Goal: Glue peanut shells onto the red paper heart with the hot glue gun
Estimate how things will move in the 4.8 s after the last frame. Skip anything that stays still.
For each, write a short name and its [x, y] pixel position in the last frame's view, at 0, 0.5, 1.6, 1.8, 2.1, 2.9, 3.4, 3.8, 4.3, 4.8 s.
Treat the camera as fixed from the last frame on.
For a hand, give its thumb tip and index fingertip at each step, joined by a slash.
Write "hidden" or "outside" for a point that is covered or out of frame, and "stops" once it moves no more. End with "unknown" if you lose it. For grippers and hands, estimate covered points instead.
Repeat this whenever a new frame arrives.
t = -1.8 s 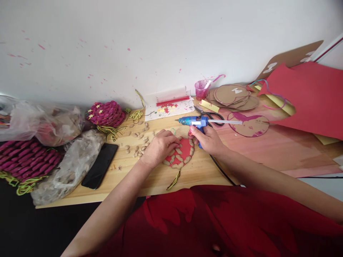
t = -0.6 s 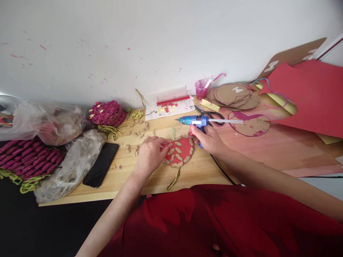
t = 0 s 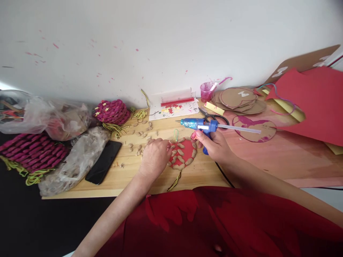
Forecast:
blue hot glue gun: [203, 126] [203, 128] [198, 138] [197, 138] [197, 138] [197, 138] [197, 138] [195, 143] stops
peanut shell: hidden [171, 144] [165, 142] [165, 142] [165, 142] [165, 142] [164, 142] [160, 138] stops
left hand: [168, 148]/[167, 150] [168, 147]/[169, 147] [164, 141]/[162, 148] [164, 141]/[162, 148] [164, 142]/[162, 149] [162, 142]/[162, 149] [162, 142]/[161, 148] [158, 138]/[152, 149] stops
right hand: [196, 131]/[195, 139] [198, 134]/[193, 142] [194, 145]/[194, 155] [194, 145]/[195, 156] [193, 145]/[194, 155] [194, 144]/[195, 156] [192, 144]/[195, 156] [192, 149]/[195, 160] stops

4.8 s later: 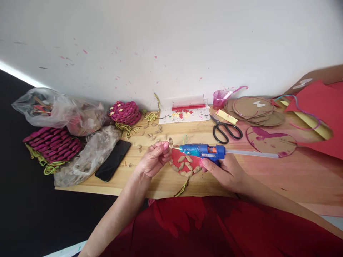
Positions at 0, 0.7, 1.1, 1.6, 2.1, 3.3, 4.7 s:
blue hot glue gun: [206, 151] [206, 151] [212, 139] [211, 137] [210, 136] [210, 136] [215, 133]
peanut shell: [171, 143] [171, 144] [174, 148] [183, 150] [182, 151] [181, 152] hidden
left hand: [169, 143]/[161, 154] [170, 144]/[162, 154] [175, 147]/[172, 148] [179, 152]/[179, 152] [178, 152]/[178, 152] [176, 149]/[180, 149] [186, 164]/[190, 158]
right hand: [202, 160]/[205, 170] [200, 160]/[205, 169] [206, 144]/[205, 154] [206, 139]/[204, 148] [205, 140]/[203, 148] [205, 140]/[203, 148] [208, 135]/[205, 143]

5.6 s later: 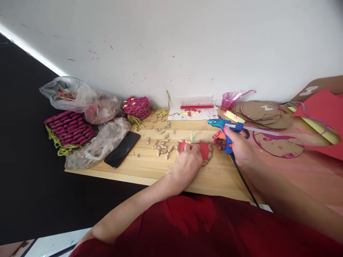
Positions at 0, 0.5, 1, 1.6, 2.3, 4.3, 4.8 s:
left hand: [193, 157]/[193, 155] [195, 156]/[194, 152] [194, 156]/[194, 153] [195, 156]/[195, 153] [195, 157]/[195, 153] [195, 160]/[207, 153] unknown
right hand: [222, 124]/[218, 131] [223, 125]/[221, 133] [222, 126]/[220, 133] [220, 126]/[218, 130] [221, 127]/[220, 136] [217, 128]/[219, 135] [214, 128]/[218, 137]

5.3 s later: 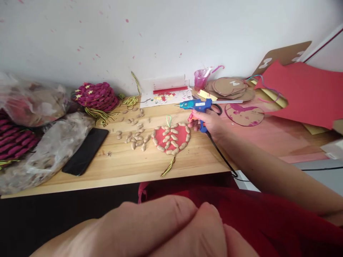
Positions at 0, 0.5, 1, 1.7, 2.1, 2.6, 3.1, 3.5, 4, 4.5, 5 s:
blue hot glue gun: [199, 107] [198, 106] [197, 107] [198, 105] [202, 101] [196, 112] stops
peanut shell: [174, 137] [174, 137] [176, 138] [176, 138] [167, 117] [163, 114] stops
right hand: [188, 109]/[192, 118] [187, 110]/[191, 116] [185, 111]/[190, 117] [188, 111]/[191, 116] [196, 104]/[193, 117] [190, 118]/[188, 124] [189, 118]/[189, 126] [189, 119]/[190, 126] stops

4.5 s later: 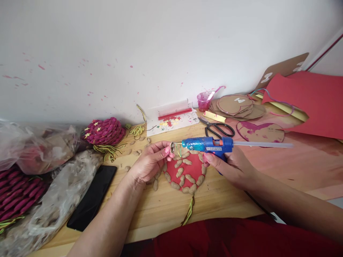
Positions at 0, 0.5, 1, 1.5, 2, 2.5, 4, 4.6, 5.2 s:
blue hot glue gun: [211, 146] [209, 145] [208, 153] [208, 154] [208, 153] [208, 152] [206, 140] stops
peanut shell: [172, 147] [172, 147] [170, 145] [170, 145] [170, 145] [169, 145] [191, 170] stops
left hand: [172, 149]/[173, 148] [172, 149]/[172, 147] [170, 147]/[169, 147] [171, 148]/[170, 148] [170, 148]/[169, 146] [170, 149]/[169, 147] [187, 172]/[192, 169] [187, 172]/[192, 169] [189, 171]/[195, 171]
right hand: [205, 154]/[209, 162] [204, 154]/[209, 163] [203, 163]/[211, 171] [203, 163]/[212, 171] [203, 163]/[212, 170] [203, 162]/[211, 170] [199, 143]/[201, 154] stops

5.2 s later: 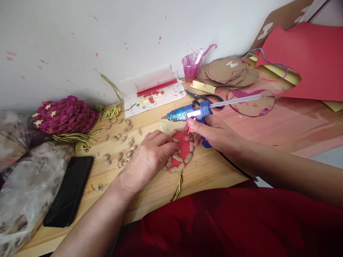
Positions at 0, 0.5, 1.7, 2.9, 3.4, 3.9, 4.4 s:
blue hot glue gun: [193, 114] [191, 115] [190, 115] [189, 114] [192, 115] [199, 113] [196, 129]
peanut shell: [166, 153] [166, 153] [166, 153] [166, 153] [166, 153] [165, 152] [147, 150]
left hand: [176, 150]/[182, 150] [176, 151]/[181, 151] [175, 149]/[179, 153] [170, 147]/[176, 142] [163, 153]/[163, 152] [163, 153]/[162, 156] [145, 150]/[145, 156]
right hand: [183, 119]/[187, 132] [181, 122]/[187, 133] [180, 120]/[185, 131] [179, 121]/[184, 131] [181, 121]/[186, 130] [188, 121]/[189, 131] [194, 141]/[193, 151]

